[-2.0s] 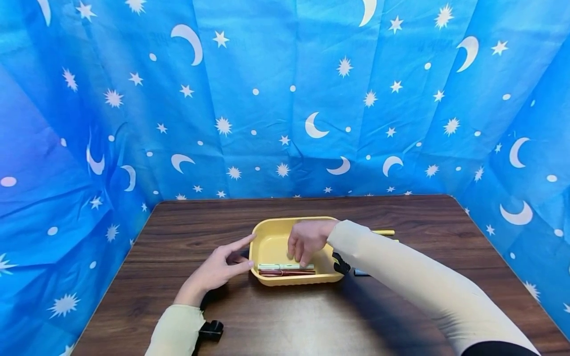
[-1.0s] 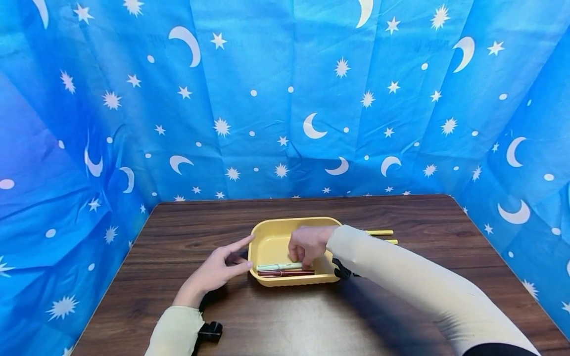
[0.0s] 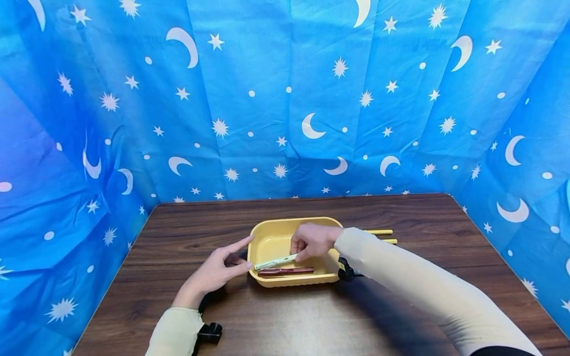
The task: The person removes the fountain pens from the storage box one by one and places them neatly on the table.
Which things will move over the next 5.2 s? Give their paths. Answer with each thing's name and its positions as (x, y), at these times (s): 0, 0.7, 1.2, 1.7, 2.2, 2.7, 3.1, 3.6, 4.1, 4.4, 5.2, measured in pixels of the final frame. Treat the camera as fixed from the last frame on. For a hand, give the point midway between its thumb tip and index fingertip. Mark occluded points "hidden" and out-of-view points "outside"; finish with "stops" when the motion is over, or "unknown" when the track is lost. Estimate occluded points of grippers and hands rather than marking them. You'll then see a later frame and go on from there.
mint green fountain pen: (282, 260) (282, 256) (285, 249) (295, 239) (317, 232) (346, 230) (367, 236) (382, 252) (384, 270) (384, 278) (385, 282)
right hand: (283, 257) (280, 254) (280, 245) (293, 237) (316, 230) (346, 229) (366, 236) (381, 252) (382, 269) (381, 275) (381, 280)

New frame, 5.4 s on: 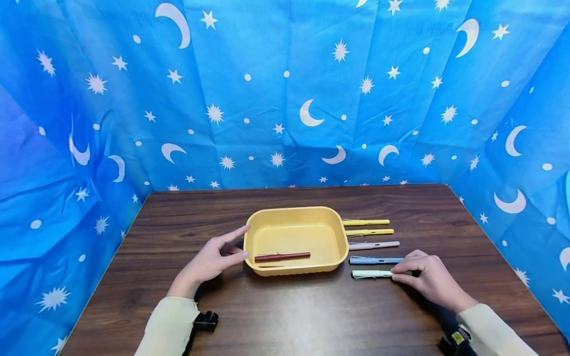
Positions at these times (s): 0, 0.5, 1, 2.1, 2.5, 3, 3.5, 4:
mint green fountain pen: (380, 274) (384, 277) (385, 275) (384, 274) (384, 275) (369, 280) stops
right hand: (378, 272) (377, 272) (379, 272) (378, 270) (377, 270) (375, 257) (357, 233) (316, 220)

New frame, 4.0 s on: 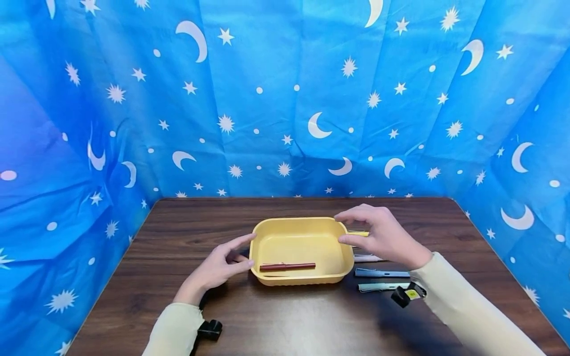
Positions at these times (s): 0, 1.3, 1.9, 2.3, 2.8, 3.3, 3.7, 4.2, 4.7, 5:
dark red fountain pen: (288, 267) (288, 267) (288, 267) (288, 267) (288, 268) (287, 259) (287, 256) (291, 246) (303, 239) (310, 239)
right hand: (323, 229) (280, 237) (282, 258) (283, 264) (285, 265) (282, 256) (281, 254) (286, 243) (298, 237) (304, 238)

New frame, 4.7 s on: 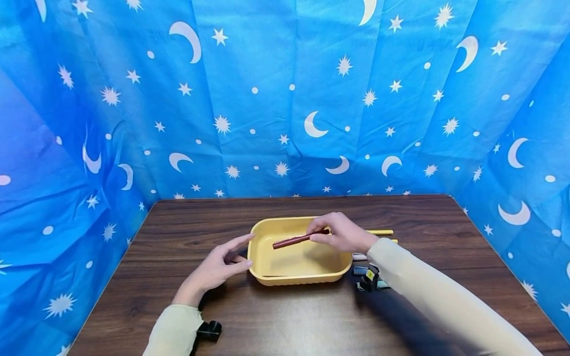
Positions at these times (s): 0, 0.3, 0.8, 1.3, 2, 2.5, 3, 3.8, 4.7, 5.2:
dark red fountain pen: (301, 238) (308, 239) (326, 235) (346, 242) (382, 270) (393, 288) (391, 301) stops
right hand: (296, 236) (301, 237) (320, 234) (341, 241) (378, 267) (388, 284) (386, 297) stops

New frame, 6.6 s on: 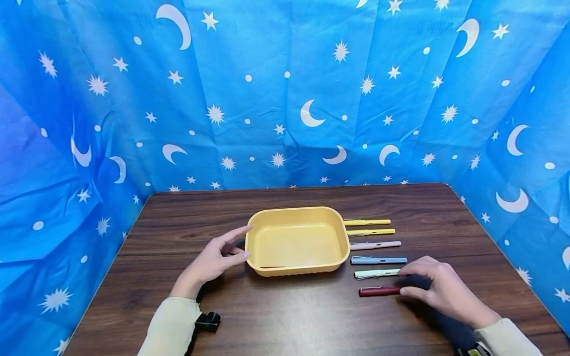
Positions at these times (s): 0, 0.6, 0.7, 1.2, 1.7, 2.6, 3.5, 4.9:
right hand: (383, 280) (378, 266) (377, 265) (369, 251) (360, 233) (327, 223) (292, 221) (291, 261)

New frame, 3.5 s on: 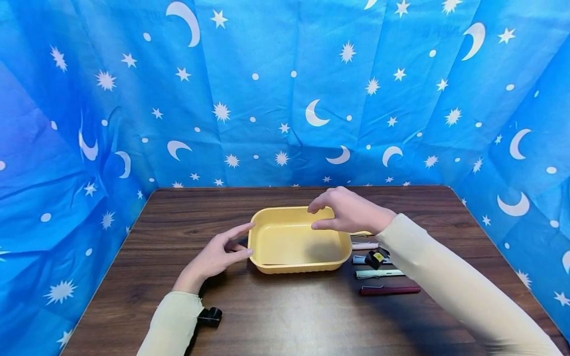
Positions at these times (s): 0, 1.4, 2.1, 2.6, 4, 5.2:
dark red fountain pen: (280, 264) (280, 264) (283, 264) (288, 263) (288, 252) (307, 235)
right hand: (296, 219) (294, 259) (297, 256) (294, 259) (286, 252) (303, 232)

